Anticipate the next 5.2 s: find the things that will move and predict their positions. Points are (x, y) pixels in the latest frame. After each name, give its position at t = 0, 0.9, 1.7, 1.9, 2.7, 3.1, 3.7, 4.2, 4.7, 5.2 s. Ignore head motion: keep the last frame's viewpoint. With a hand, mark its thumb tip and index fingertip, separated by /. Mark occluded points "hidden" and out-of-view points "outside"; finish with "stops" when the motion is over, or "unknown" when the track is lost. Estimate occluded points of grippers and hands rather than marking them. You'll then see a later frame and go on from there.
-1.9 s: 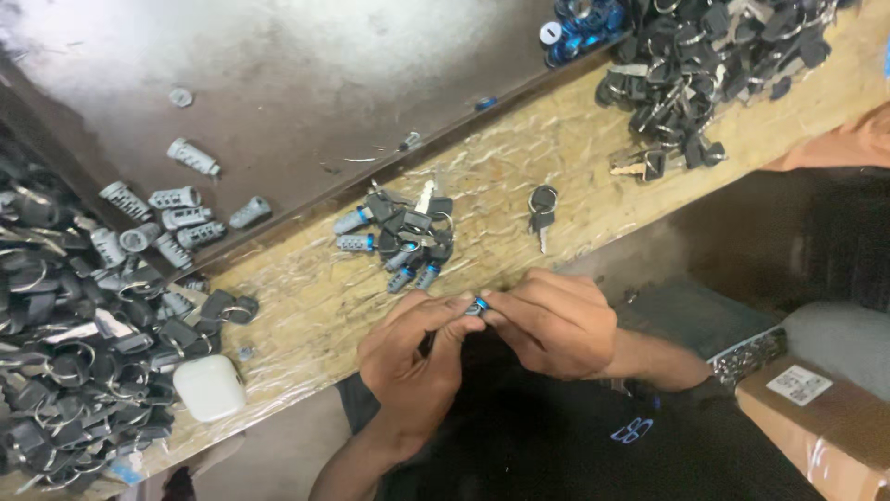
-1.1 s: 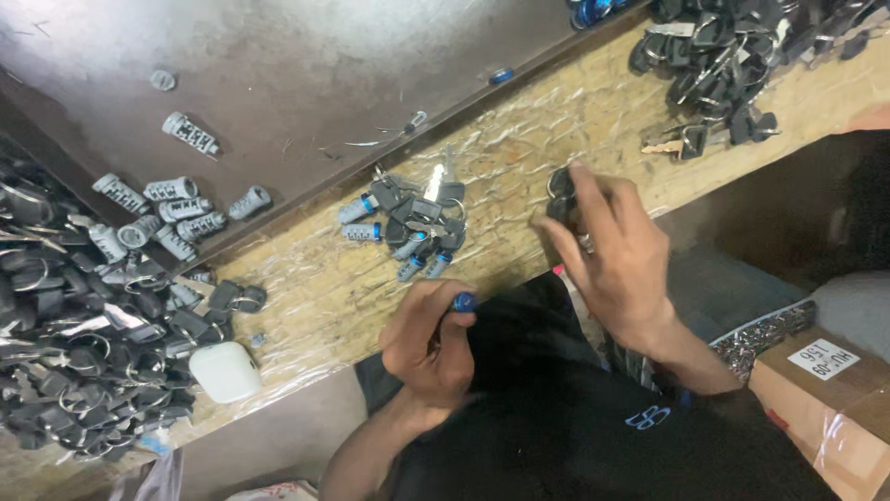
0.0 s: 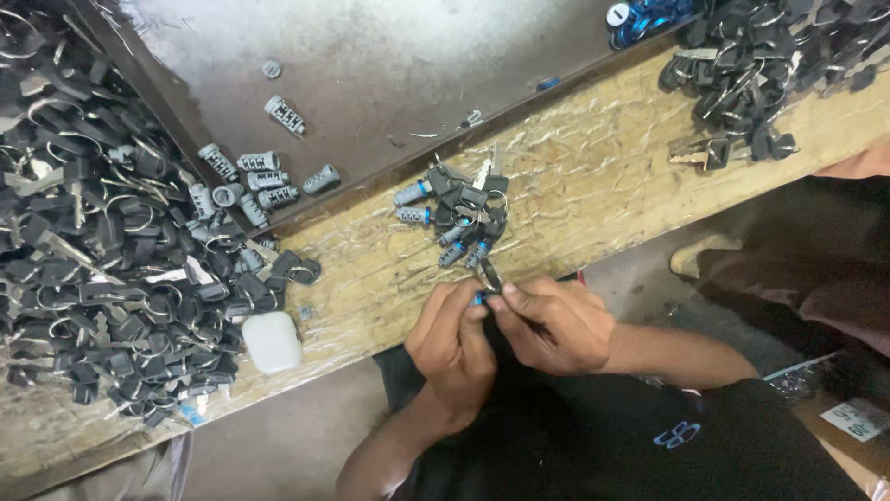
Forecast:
grey lock cylinder with blue cap: (478, 298) (461, 235) (454, 231) stops
black-headed keys on a ring: (491, 277) (502, 230) stops
left hand: (470, 295)/(474, 281) (456, 251)/(450, 229) (421, 246)/(421, 247) (434, 250)/(428, 248) (478, 279)/(481, 279) (460, 259)/(454, 261) (444, 245)/(440, 250) (452, 243)/(450, 245) (438, 235)/(439, 240) (463, 284)/(475, 274)
right hand: (490, 292)/(509, 289) (536, 89)/(536, 82) unknown

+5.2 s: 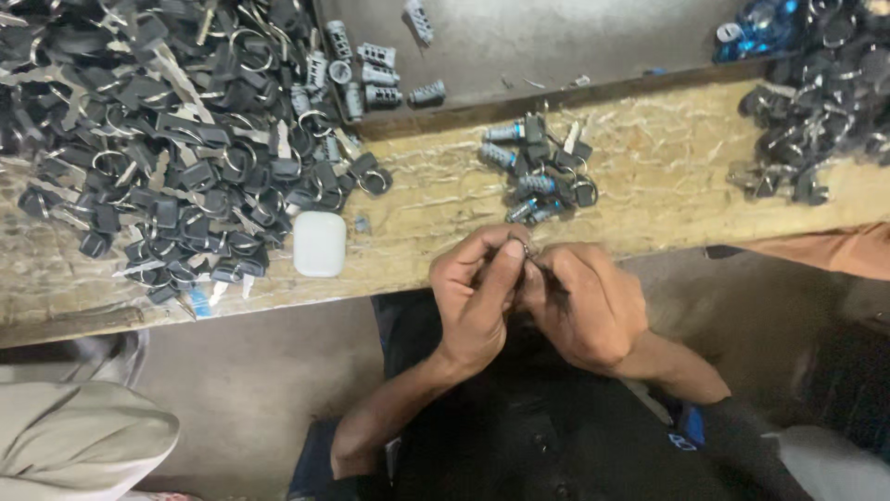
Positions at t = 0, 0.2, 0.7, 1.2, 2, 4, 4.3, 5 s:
grey slotted lock cylinder: (419, 21) (419, 21) (419, 21) (419, 21) (419, 21) (484, 225) (480, 220) (486, 240)
left hand: (515, 250)/(527, 245) (520, 275)/(534, 270) (490, 258)/(498, 253) (382, 241)/(395, 239) (457, 211)/(465, 212) (458, 230)/(456, 222) (459, 229)/(458, 215) (453, 239)/(454, 226)
right hand: (532, 257)/(552, 251) (541, 279)/(561, 280) (524, 276)/(522, 253) (431, 261)/(425, 237) (432, 26)/(448, 5) (714, 63)/(711, 57) outside (598, 151)/(599, 140)

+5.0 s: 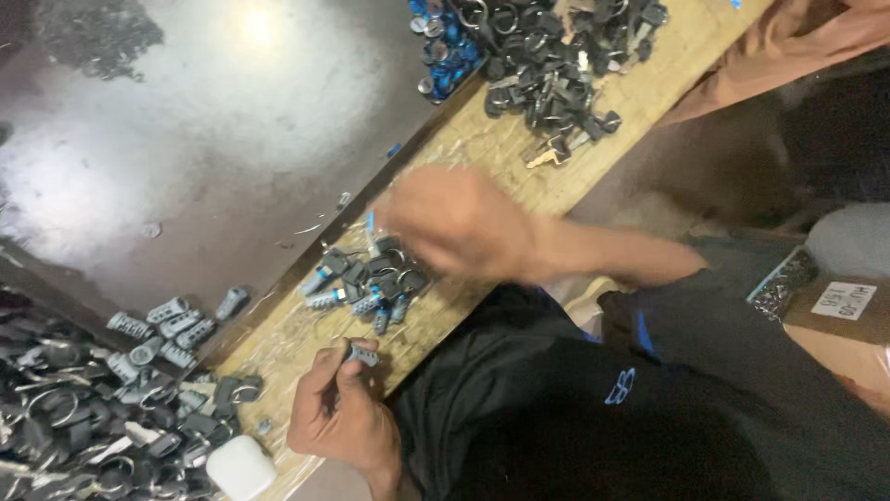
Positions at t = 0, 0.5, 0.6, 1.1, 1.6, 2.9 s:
grey slotted lock cylinder: (362, 355) (425, 372) (434, 385) (459, 335) (422, 338) (423, 323)
blue lock cap: (371, 220) (432, 357) (430, 373) (456, 333) (420, 337) (425, 319)
black-headed keys on a ring: hidden (606, 126) (606, 126) (606, 126) (599, 149) (436, 317)
left hand: (352, 356)/(344, 346) (416, 364)/(401, 360) (425, 368)/(409, 363) (459, 327)/(459, 318) (419, 331)/(422, 324) (416, 327)/(413, 306)
right hand: (393, 225)/(383, 220) (448, 365)/(440, 347) (455, 386)/(444, 361) (497, 336)/(481, 325) (593, 165)/(609, 154) (440, 315)/(427, 293)

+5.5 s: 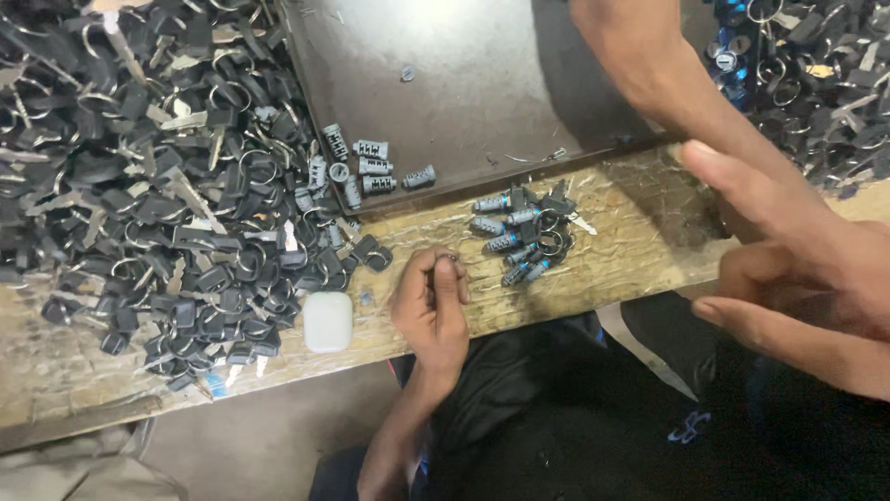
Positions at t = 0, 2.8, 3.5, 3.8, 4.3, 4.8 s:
left hand: (446, 261)/(455, 256) (460, 266)/(469, 266) (515, 293)/(528, 289) (515, 304)/(527, 297) (467, 309)/(473, 299) (435, 292)/(445, 292)

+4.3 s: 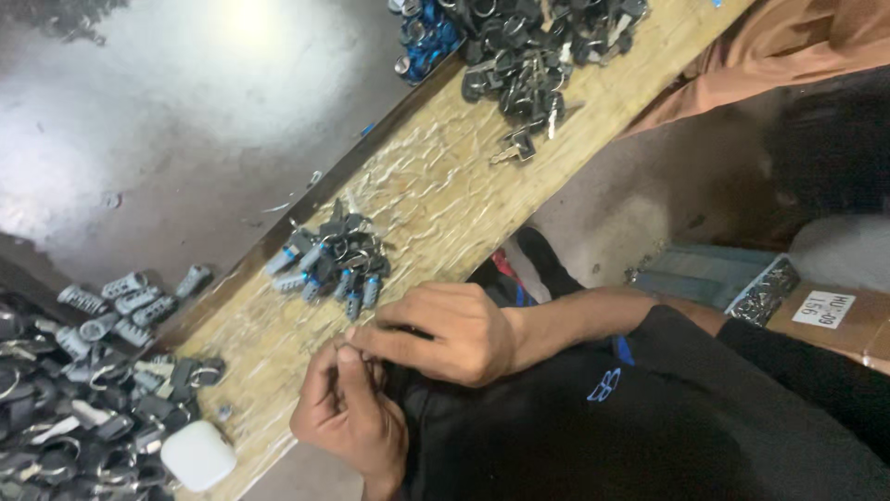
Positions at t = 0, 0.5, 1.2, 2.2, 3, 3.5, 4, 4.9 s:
grey slotted lock cylinder: (193, 281) (193, 281) (193, 281) hidden (399, 252) (383, 266) (377, 317) (311, 330)
left hand: (347, 352)/(351, 337) (325, 347)/(338, 340) (337, 355)/(348, 338) (333, 299)/(350, 293) (371, 271)/(392, 270) (364, 270)/(360, 275) (391, 327)/(361, 318) (304, 332)/(296, 325)
right hand: (397, 350)/(370, 328) (386, 355)/(364, 329) (372, 350)/(347, 337) (337, 215)/(308, 204) (407, 255)/(394, 243) (406, 261)/(391, 249) (382, 321)/(373, 313) outside

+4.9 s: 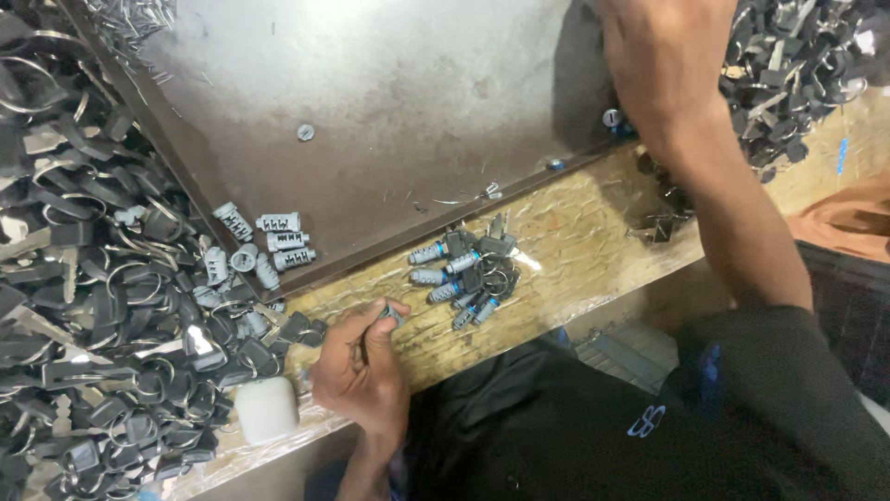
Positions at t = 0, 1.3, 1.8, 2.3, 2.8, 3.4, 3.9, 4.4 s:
grey slotted lock cylinder: (392, 316) (492, 364) (434, 350) (414, 346) hidden hidden (434, 299) (436, 291)
blue lock cap: hidden hidden (432, 346) (413, 342) hidden hidden (443, 293) (449, 289)
black-headed keys on a ring: (659, 225) (659, 225) (659, 225) (601, 280) (506, 364) (461, 343) (472, 277) (478, 279)
left hand: (381, 314)/(377, 304) (484, 364)/(485, 348) (428, 340)/(435, 336) (415, 342)/(418, 340) (378, 327)/(385, 326) (394, 320)/(405, 308) (449, 306)/(470, 289) (407, 292)/(392, 283)
right hand: (602, 32)/(601, 27) (492, 382)/(516, 362) (604, 299)/(626, 269) (606, 285)/(591, 269) (508, 390)/(510, 371) (458, 367)/(470, 342) (568, 197)/(565, 183) outside

